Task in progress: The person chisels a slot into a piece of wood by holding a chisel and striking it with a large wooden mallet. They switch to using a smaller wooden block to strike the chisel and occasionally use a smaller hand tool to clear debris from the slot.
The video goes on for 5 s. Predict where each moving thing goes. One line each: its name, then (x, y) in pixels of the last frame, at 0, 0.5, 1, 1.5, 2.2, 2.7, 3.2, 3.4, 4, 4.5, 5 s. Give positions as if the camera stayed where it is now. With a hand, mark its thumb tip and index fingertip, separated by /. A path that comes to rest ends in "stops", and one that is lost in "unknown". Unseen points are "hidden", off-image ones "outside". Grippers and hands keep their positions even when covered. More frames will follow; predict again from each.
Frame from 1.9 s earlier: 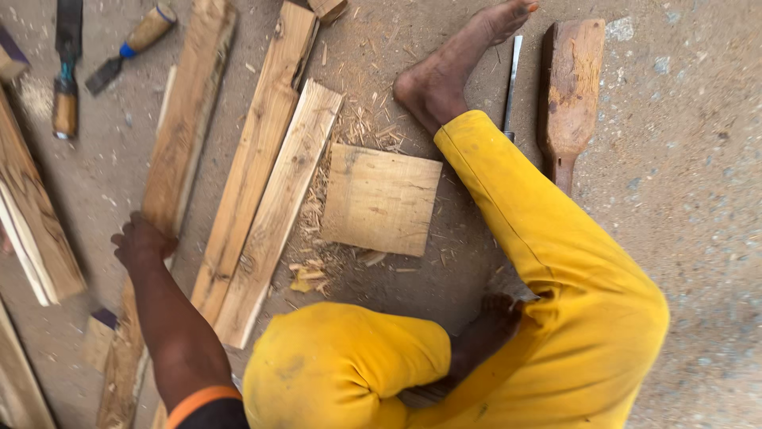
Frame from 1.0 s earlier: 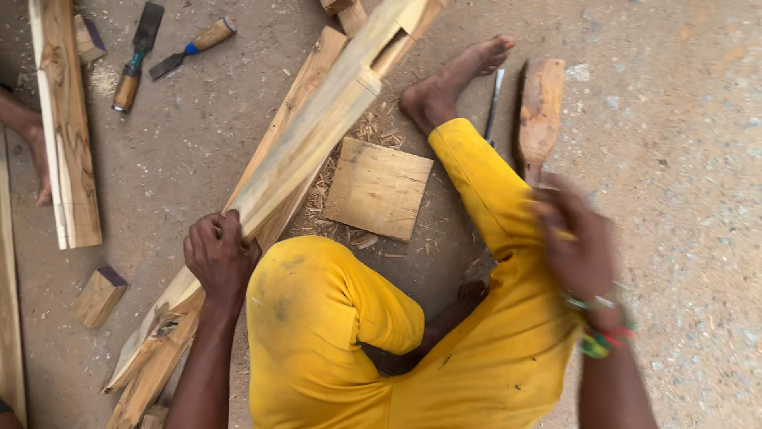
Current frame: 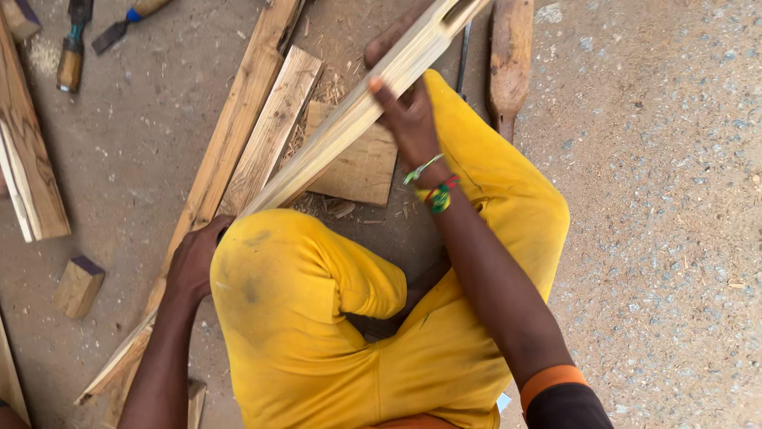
long wooden plank with slot: (304, 170) (302, 170) (310, 189) (321, 182) (310, 190) stops
left hand: (248, 243)/(240, 224) (284, 260)/(289, 257) (274, 306)/(283, 295) (250, 287)/(254, 277) (301, 106)/(297, 86) unknown
right hand: (376, 83)/(387, 68) (323, 167)/(334, 135) (354, 140)/(361, 125) (343, 138)/(350, 115) (348, 150)/(351, 127) (354, 132)/(355, 103) (342, 138)/(339, 97) (333, 142)/(334, 102) (337, 141)/(344, 135) stops

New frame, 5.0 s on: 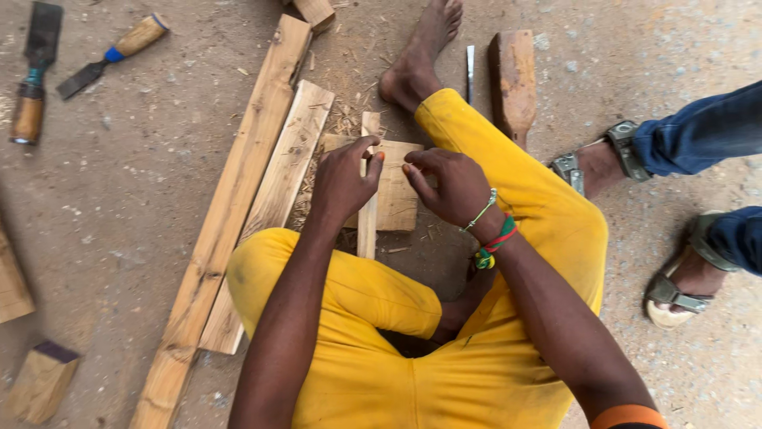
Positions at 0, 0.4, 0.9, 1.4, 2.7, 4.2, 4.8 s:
narrow chisel with round wooden handle: (470, 77) (470, 77) (470, 77) (470, 77) (470, 77) (289, 94) (330, 99)
left hand: (380, 158)/(377, 141) (381, 155)/(378, 135) (382, 159)/(378, 142) (383, 162)/(379, 147) (364, 154)/(349, 130) (339, 88)/(318, 94) (377, 96)/(363, 116)
right hand: (408, 170)/(410, 164) (407, 164)/(408, 157) (403, 169)/(405, 160) (399, 173)/(401, 164) (499, 104)/(497, 104) (557, 142)/(565, 120) (528, 161)/(538, 152)

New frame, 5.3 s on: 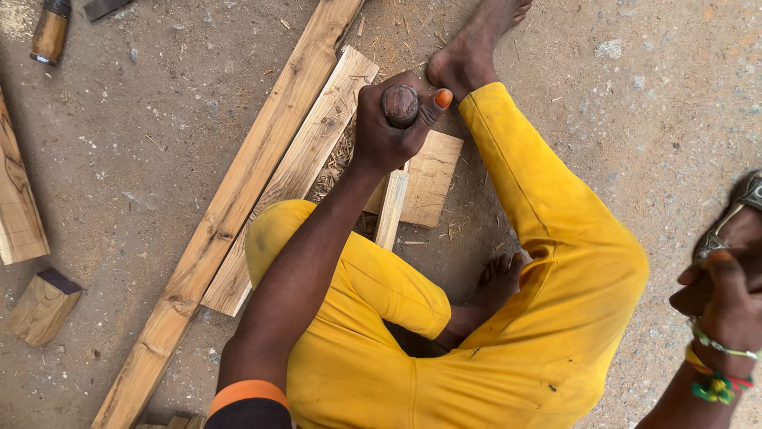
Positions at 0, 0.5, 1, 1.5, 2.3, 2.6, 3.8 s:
narrow chisel with round wooden handle: (400, 107) (429, 129) (438, 140) (424, 130) (427, 134) (426, 135) hidden
large wooden mallet: (729, 280) (709, 297) (667, 278) (648, 228) (606, 217) (594, 216) (476, 195)
left hand: (448, 99)/(420, 119) (472, 141)/(446, 147) (465, 141)/(444, 153) (461, 132)/(439, 146) (459, 133)/(436, 147) (460, 134)/(436, 146) (463, 166)/(454, 153)
right hand: (714, 260)/(714, 258) (639, 289)/(702, 284) (583, 297)/(606, 284) (550, 297)/(624, 265) (534, 297)/(592, 272) (530, 297)/(591, 266) (494, 275)/(532, 239)

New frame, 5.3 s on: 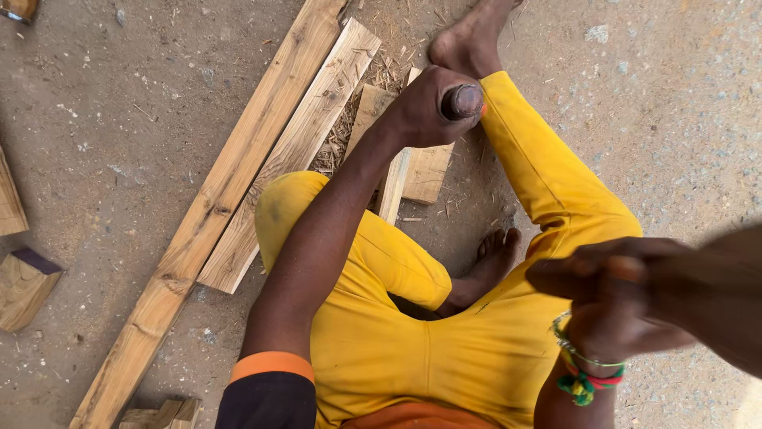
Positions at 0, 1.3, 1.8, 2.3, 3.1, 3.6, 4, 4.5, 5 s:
narrow chisel with round wooden handle: (461, 102) (423, 94) (453, 121) (437, 121) hidden hidden (456, 110) (460, 114) (456, 106)
large wooden mallet: (708, 292) (464, 224) (495, 202) (538, 214) (482, 187) (498, 163) (657, 208) (666, 270) (684, 279)
left hand: (475, 117)/(468, 120) (456, 96)/(429, 109) (475, 122)/(446, 123) (472, 119)/(442, 123) (467, 163)/(475, 142) (482, 145)/(478, 123) (473, 112)/(452, 117) (475, 118)/(457, 121) (472, 115)/(460, 118)
right hand: (611, 254)/(635, 246) (449, 265)/(451, 264) (463, 265)/(476, 247) (484, 284)/(525, 263) (473, 269)/(507, 245) (485, 251)/(521, 226) (508, 260)/(536, 236) (519, 270)/(531, 261) (559, 267)/(578, 258)

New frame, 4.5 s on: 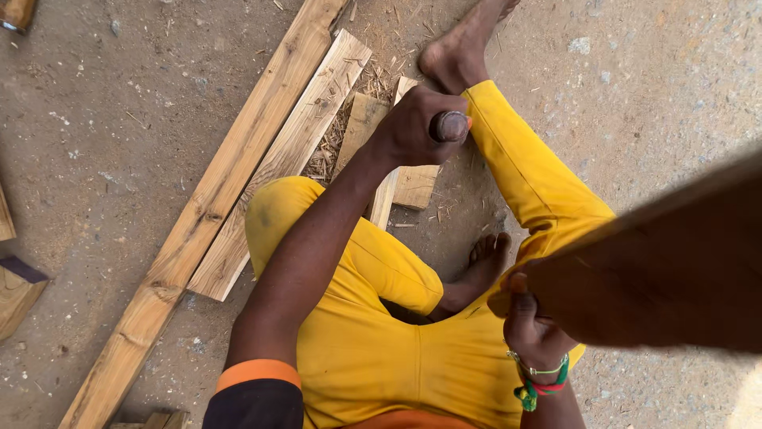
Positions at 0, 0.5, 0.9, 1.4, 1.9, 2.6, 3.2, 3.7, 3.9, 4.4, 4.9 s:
narrow chisel with round wooden handle: (449, 126) (445, 118) (432, 132) (402, 81) (424, 105) (435, 130) (427, 120) (414, 131) (439, 149) (356, 47) (358, 49)
large wooden mallet: (649, 274) (666, 283) (490, 174) (593, 191) (649, 285) (666, 357) (515, 165) (474, 171) (497, 201) (445, 224) (445, 226)
left hand: (464, 130)/(446, 133) (461, 127)/(449, 130) (452, 135)/(454, 125) (434, 74)/(414, 79) (452, 110)/(424, 117) (447, 135)/(429, 133) (439, 133)/(429, 132) (443, 128)/(435, 126) (451, 119)/(429, 137) (393, 46)/(369, 29) (406, 33)/(375, 42)
right hand: (510, 277)/(521, 268) (548, 273)/(566, 264) (473, 249)/(507, 224) (517, 270)/(541, 256) (554, 296)/(563, 287) (633, 363)/(614, 311) (473, 264)/(505, 243) (466, 257)/(496, 234) (458, 258)/(468, 252) (433, 267)/(438, 269) (432, 261)/(435, 264)

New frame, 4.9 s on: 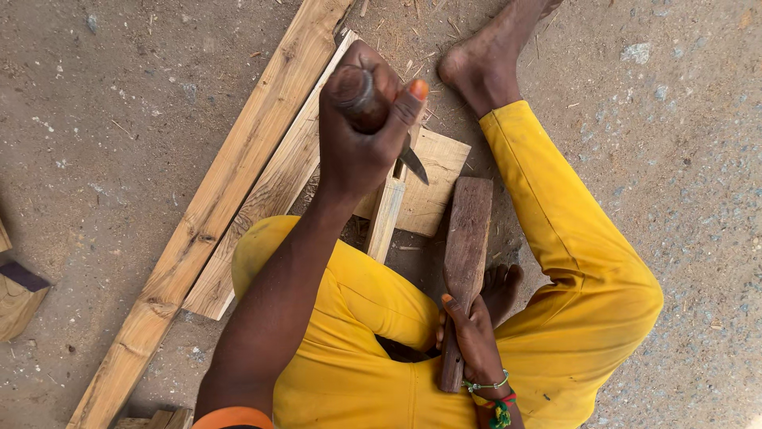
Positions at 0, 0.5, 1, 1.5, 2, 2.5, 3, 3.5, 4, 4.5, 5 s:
narrow chisel with round wooden handle: (369, 110) (407, 89) (420, 93) (439, 106) (453, 139) (453, 121) (466, 135) (467, 177) (445, 185) (420, 182) (446, 188)
large wooden mallet: (466, 256) (469, 253) (470, 254) (470, 252) (472, 254) (471, 252) (479, 249) outside (669, 259) (506, 238) (740, 388)
left hand: (432, 96)/(392, 94) (455, 82)/(422, 113) (469, 84)/(435, 113) (491, 101)/(452, 126) (500, 124)/(464, 140) (498, 113)/(456, 135) (505, 123)/(469, 145) (491, 167)/(465, 172) (480, 177)/(444, 186) (465, 193)/(448, 186) (469, 189)/(440, 192)
right hand: (446, 297)/(450, 296) (447, 297)/(452, 297) (448, 297)/(452, 297) (449, 298)/(453, 297) (451, 297)/(454, 295) (449, 300)/(454, 298) (457, 303)/(463, 296) (554, 290)/(586, 276) (540, 372)/(547, 356) (515, 352)/(540, 316) (575, 323)/(601, 311)

